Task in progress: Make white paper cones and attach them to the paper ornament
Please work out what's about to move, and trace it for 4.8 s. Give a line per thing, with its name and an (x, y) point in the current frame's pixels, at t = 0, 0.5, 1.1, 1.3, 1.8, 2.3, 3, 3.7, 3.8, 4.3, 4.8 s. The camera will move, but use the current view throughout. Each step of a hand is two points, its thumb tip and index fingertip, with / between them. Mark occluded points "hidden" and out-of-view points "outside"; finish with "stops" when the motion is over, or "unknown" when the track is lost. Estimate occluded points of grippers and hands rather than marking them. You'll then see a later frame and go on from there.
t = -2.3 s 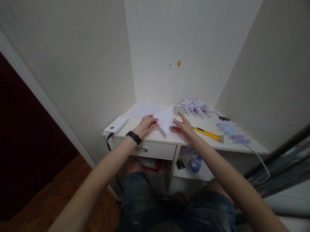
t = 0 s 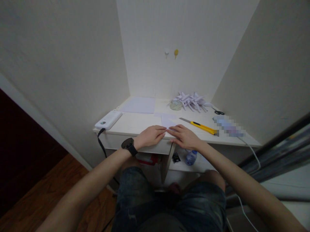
yellow utility knife: (201, 126) (201, 126) (198, 124) (196, 123) (189, 131) (189, 131) (187, 131) (187, 130) (188, 130) (188, 130) (192, 131)
right hand: (171, 140)/(167, 131) (172, 140)/(168, 133) (197, 124)/(196, 121) (197, 125)/(192, 122) (191, 131)/(185, 128) (190, 131)/(184, 129) (184, 132)/(179, 130) (185, 131)/(180, 130) (186, 131)/(180, 129) (187, 130)/(181, 130) (190, 131)/(184, 130)

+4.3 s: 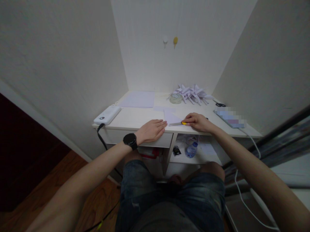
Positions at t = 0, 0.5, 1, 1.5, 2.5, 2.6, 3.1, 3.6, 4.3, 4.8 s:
white paper folded into a triangle: (171, 118) (171, 119) (169, 119) (169, 121) (175, 119) stops
yellow utility knife: (188, 122) (191, 124) (193, 124) (194, 125) (188, 122) (188, 122) (187, 122) (188, 122) (188, 122) (203, 116)
left hand: (164, 131)/(168, 125) (164, 127)/(166, 124) (168, 132)/(170, 129) (168, 128)/(169, 122) (180, 121)/(176, 117) (180, 123)/(176, 117) (179, 123)/(179, 117) (180, 124)/(181, 117) (177, 122)/(181, 117) (174, 119)/(177, 116)
right hand: (186, 123)/(181, 123) (190, 124)/(184, 123) (189, 124)/(184, 122) (190, 125)/(186, 123) (185, 124)/(181, 122) (185, 124)/(181, 122) (185, 123)/(181, 122) (185, 123)/(181, 122) (186, 124)/(182, 122) (199, 118)/(197, 115)

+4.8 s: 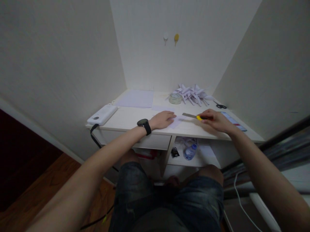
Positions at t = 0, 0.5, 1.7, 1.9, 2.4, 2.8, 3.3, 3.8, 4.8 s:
white paper folded into a triangle: (174, 122) (170, 127) (177, 129) (177, 129) (175, 129) stops
yellow utility knife: (203, 119) (214, 121) (213, 123) (213, 125) (214, 124) (212, 124) (212, 124) (213, 124) (213, 121)
left hand: (173, 120)/(176, 117) (172, 122)/(170, 125) (174, 124)/(178, 121) (174, 124)/(178, 123) (172, 123)/(179, 121) stops
right hand: (200, 121)/(197, 117) (207, 113)/(208, 112) (198, 122)/(197, 118) (198, 124)/(196, 120) stops

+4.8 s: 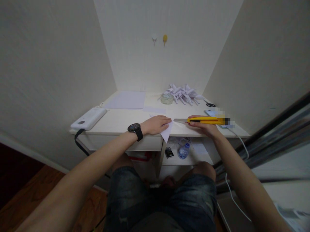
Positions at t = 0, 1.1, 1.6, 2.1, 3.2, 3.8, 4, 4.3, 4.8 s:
white paper folded into a triangle: (166, 130) (163, 130) (154, 123) (146, 119) (141, 113) (142, 114) (143, 114) (144, 114) (162, 96)
yellow utility knife: (203, 120) (208, 115) (215, 115) (200, 120) (179, 122) stops
left hand: (169, 126)/(172, 121) (167, 128)/(169, 121) (158, 136)/(165, 130) (144, 124)/(149, 119) (143, 119)/(146, 116) (144, 121)/(147, 117) (144, 121)/(147, 117) (145, 120)/(148, 116) (158, 108)/(161, 106)
right hand: (191, 124)/(189, 118) (198, 115)/(197, 113) (210, 109)/(207, 112) (188, 119)/(194, 118) (183, 125)/(178, 118) (168, 118)/(169, 119) (174, 113)/(174, 113) (195, 108)/(193, 109) (175, 94)/(173, 100)

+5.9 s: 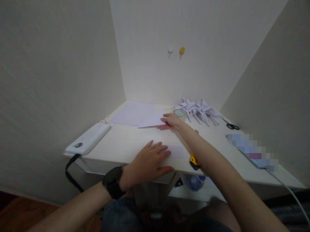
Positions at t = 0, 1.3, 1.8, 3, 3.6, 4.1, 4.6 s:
white paper folded into a triangle: (154, 121) (147, 131) stops
yellow utility knife: (195, 159) (220, 151) (235, 166) stops
white rectangular paper strip: (175, 151) (180, 155) (174, 150) (174, 143) (176, 142) (176, 146) (178, 144)
left hand: (172, 170)/(171, 154) (176, 160)/(176, 150) (168, 148)/(167, 144) (163, 140)/(163, 141) (160, 140)/(163, 135) (171, 139)/(165, 130) (173, 143)/(169, 143)
right hand: (160, 120)/(159, 118) (217, 152)/(210, 149) (180, 157)/(179, 142) (181, 143)/(184, 139) (191, 140)/(186, 137) (186, 144)/(187, 135) (186, 143)/(186, 137)

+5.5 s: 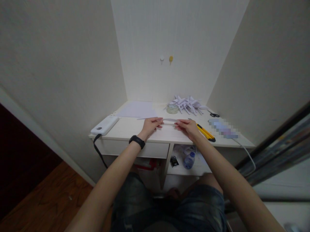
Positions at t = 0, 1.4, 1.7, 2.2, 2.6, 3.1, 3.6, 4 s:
left hand: (164, 121)/(163, 119) (167, 124)/(167, 122) (166, 123)/(166, 124) (167, 123)/(165, 123) (166, 122)/(163, 122) (164, 123)/(158, 112) (167, 125)/(164, 122) (165, 122)/(162, 122)
right hand: (176, 123)/(176, 121) (178, 124)/(180, 122) (178, 124)/(179, 123) (176, 124)/(179, 123) (176, 125)/(179, 123) (176, 122)/(180, 121) (177, 123)/(184, 121) (169, 122)/(172, 118)

